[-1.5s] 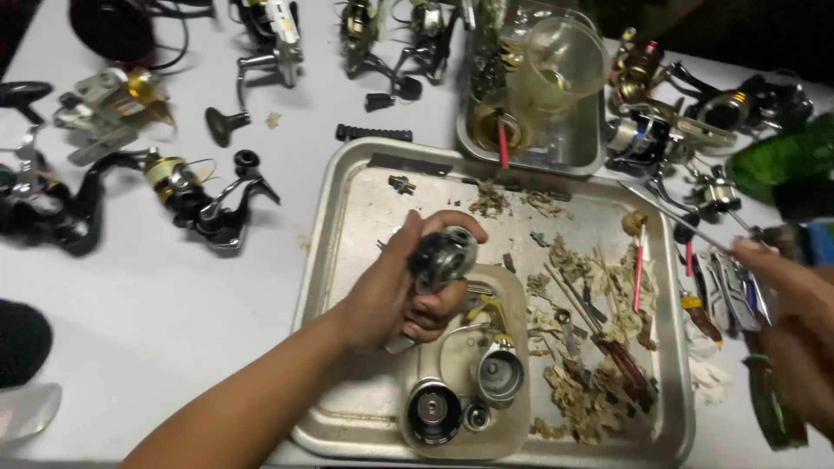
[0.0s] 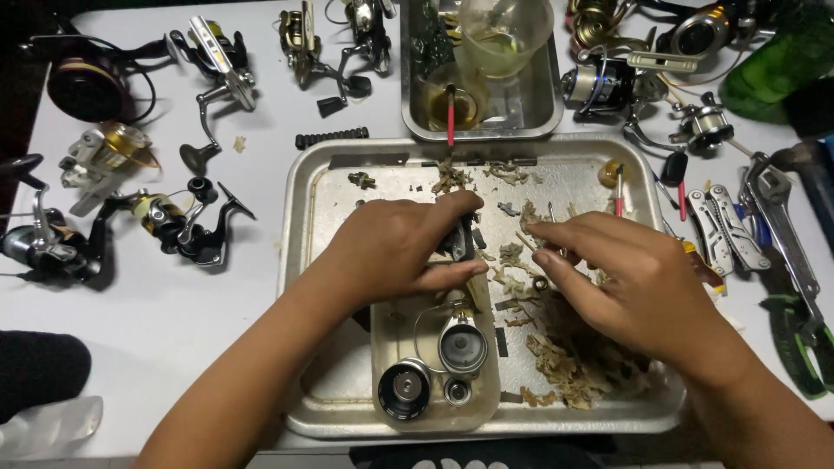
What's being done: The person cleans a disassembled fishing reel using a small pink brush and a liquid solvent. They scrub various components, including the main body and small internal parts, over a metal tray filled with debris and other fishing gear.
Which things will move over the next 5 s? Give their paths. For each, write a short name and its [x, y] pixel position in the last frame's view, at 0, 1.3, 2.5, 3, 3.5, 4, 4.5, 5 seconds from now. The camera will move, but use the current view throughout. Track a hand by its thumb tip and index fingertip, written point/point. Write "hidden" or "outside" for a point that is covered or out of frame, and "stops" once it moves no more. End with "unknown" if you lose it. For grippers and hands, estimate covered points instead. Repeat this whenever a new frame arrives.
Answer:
grey fishing reel body: [456, 237] [401, 157] [458, 198] [454, 205] [451, 202] [448, 201] [447, 202] [446, 210]
left hand: [481, 270]/[473, 205] [375, 143]/[408, 142] [462, 241]/[452, 154] [440, 227]/[450, 171] [439, 221]/[448, 173] [449, 212]/[458, 169] [448, 214]/[458, 182] [431, 207]/[457, 183]
right hand: [538, 260]/[527, 230] [471, 234]/[460, 198] [492, 199]/[487, 203] [484, 205]/[481, 211] [483, 201]/[476, 210] [480, 204]/[472, 211] [476, 219]/[477, 212] [476, 225]/[479, 217]

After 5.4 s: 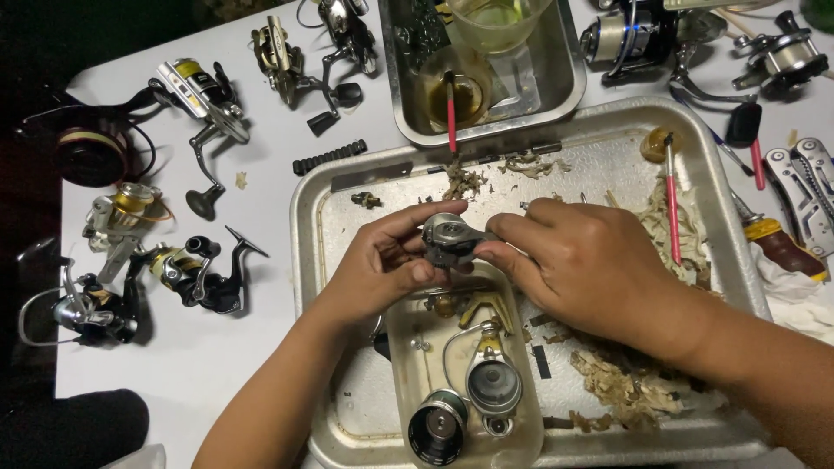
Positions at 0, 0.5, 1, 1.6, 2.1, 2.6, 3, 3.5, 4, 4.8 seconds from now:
grey fishing reel body: [451, 240] [453, 235] [453, 231] [455, 237] [466, 260] [471, 259] [471, 262] [468, 266] [463, 272] [462, 284]
left hand: [434, 271]/[461, 207] [431, 251]/[463, 208] [437, 248]/[465, 208] [442, 267]/[464, 206] [455, 311]/[460, 231] [464, 313]/[462, 230] [462, 313]/[464, 232] [471, 315]/[466, 241] [477, 311]/[465, 253] [437, 293]/[481, 291]
right hand: [487, 255]/[495, 232] [493, 244]/[499, 242] [493, 243]/[488, 233] [494, 252]/[497, 230] [501, 266]/[497, 228] [499, 261]/[504, 220] [499, 263]/[507, 225] [497, 266]/[506, 219] [494, 274]/[502, 229] [527, 251]/[509, 256]

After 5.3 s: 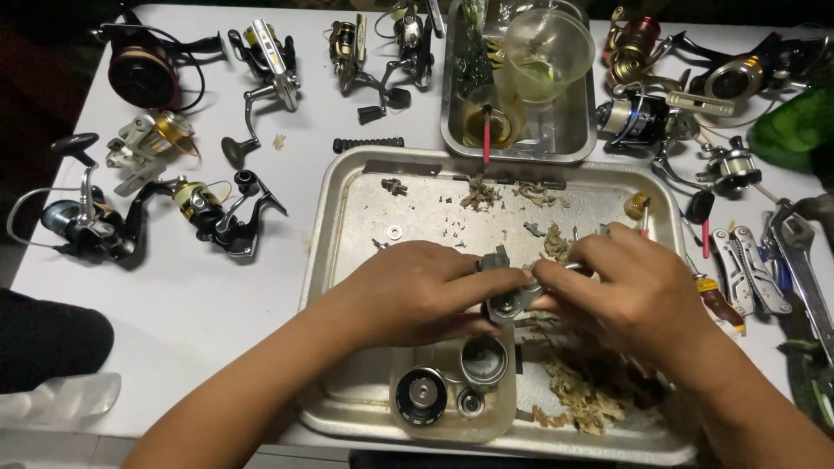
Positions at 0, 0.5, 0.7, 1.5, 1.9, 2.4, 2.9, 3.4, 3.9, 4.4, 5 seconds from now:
grey fishing reel body: [508, 294] [503, 290] [505, 289] [511, 236] [535, 181] [511, 200] [505, 202] [504, 206] stops
left hand: [496, 330]/[519, 276] [497, 343]/[515, 272] [490, 337]/[522, 267] [505, 249]/[526, 218] [526, 186]/[523, 118] [513, 223]/[532, 152] [509, 216]/[510, 175] [507, 218]/[520, 169] [507, 216]/[510, 175] [508, 219]/[497, 184] [505, 227]/[499, 188]
right hand: [534, 300]/[544, 266] [530, 307]/[527, 277] [531, 306]/[526, 279] [543, 254]/[534, 267] [572, 209]/[549, 227] [546, 230]/[527, 246] [542, 234]/[521, 252] stops

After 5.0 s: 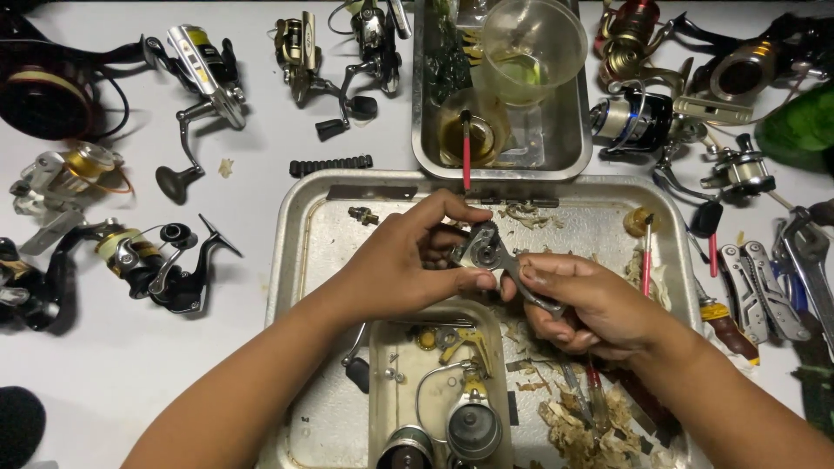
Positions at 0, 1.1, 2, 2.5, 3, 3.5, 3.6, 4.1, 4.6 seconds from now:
left hand: [487, 285]/[478, 231] [488, 272]/[490, 225] [475, 258]/[486, 193] [469, 266]/[489, 207] [457, 269]/[487, 225] [468, 265]/[496, 221] [464, 265]/[495, 221] [457, 268]/[490, 227] [464, 288]/[490, 239]
right hand: [525, 276]/[510, 296] [524, 266]/[499, 285] [520, 282]/[510, 264] [524, 282]/[511, 267] [524, 284]/[514, 267] [523, 285]/[512, 268] [523, 285]/[512, 268] [521, 287]/[511, 272] [519, 283]/[519, 262]

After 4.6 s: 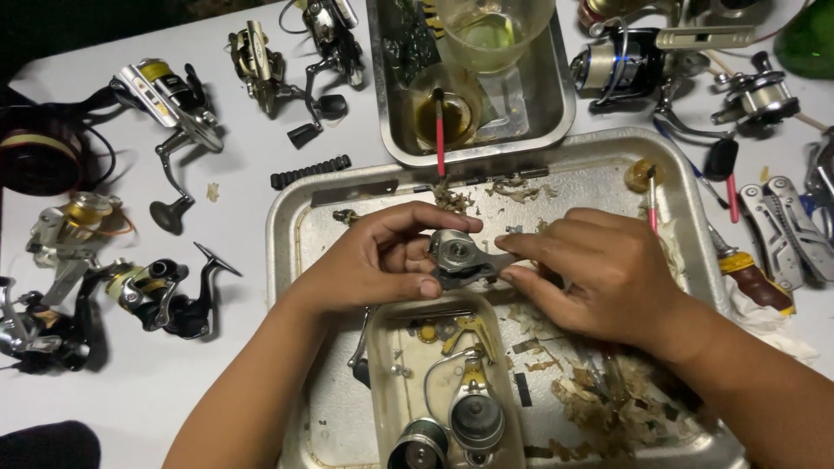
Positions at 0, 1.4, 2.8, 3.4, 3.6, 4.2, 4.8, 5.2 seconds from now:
grey fishing reel body: [460, 257] [456, 234] [446, 216] [441, 216] [447, 218] [445, 228] stops
small pink brush: [653, 211] [653, 211] [717, 168] [758, 162] [736, 205] [551, 235] [534, 234] [538, 229]
left hand: [440, 288]/[465, 230] [446, 268]/[457, 218] [436, 249]/[441, 192] [432, 241]/[439, 190] [439, 249]/[446, 194] stops
right hand: [503, 272]/[500, 250] [678, 248]/[678, 224] [689, 174]/[695, 165] [748, 155]/[759, 145] [741, 201]/[762, 183] [540, 237]/[544, 230] [515, 235]/[516, 237] [514, 231]/[519, 229]

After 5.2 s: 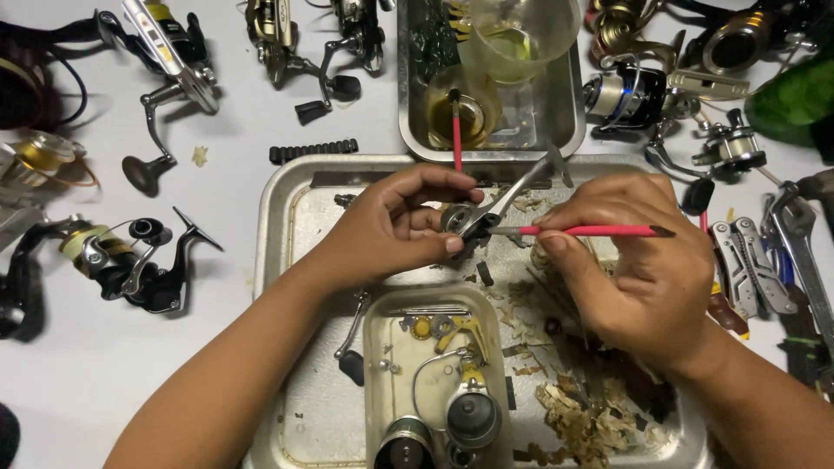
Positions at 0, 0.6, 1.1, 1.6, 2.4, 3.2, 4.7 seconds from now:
grey fishing reel body: [469, 223] [470, 225] [472, 225] [469, 216] [468, 215] [482, 253] [494, 264]
small pink brush: [580, 231] [572, 242] [574, 237] [730, 254] [645, 266] hidden hidden
left hand: [461, 244]/[472, 193] [461, 243]/[472, 189] [462, 245]/[473, 191] [455, 238]/[468, 185] [457, 236]/[468, 185] [473, 293]/[498, 225] [478, 308]/[509, 219]
right hand: [548, 232]/[551, 230] [533, 242]/[534, 235] [537, 243]/[539, 235] [719, 249]/[720, 242] [676, 266]/[662, 231] [560, 199]/[537, 179] [591, 199]/[561, 175]

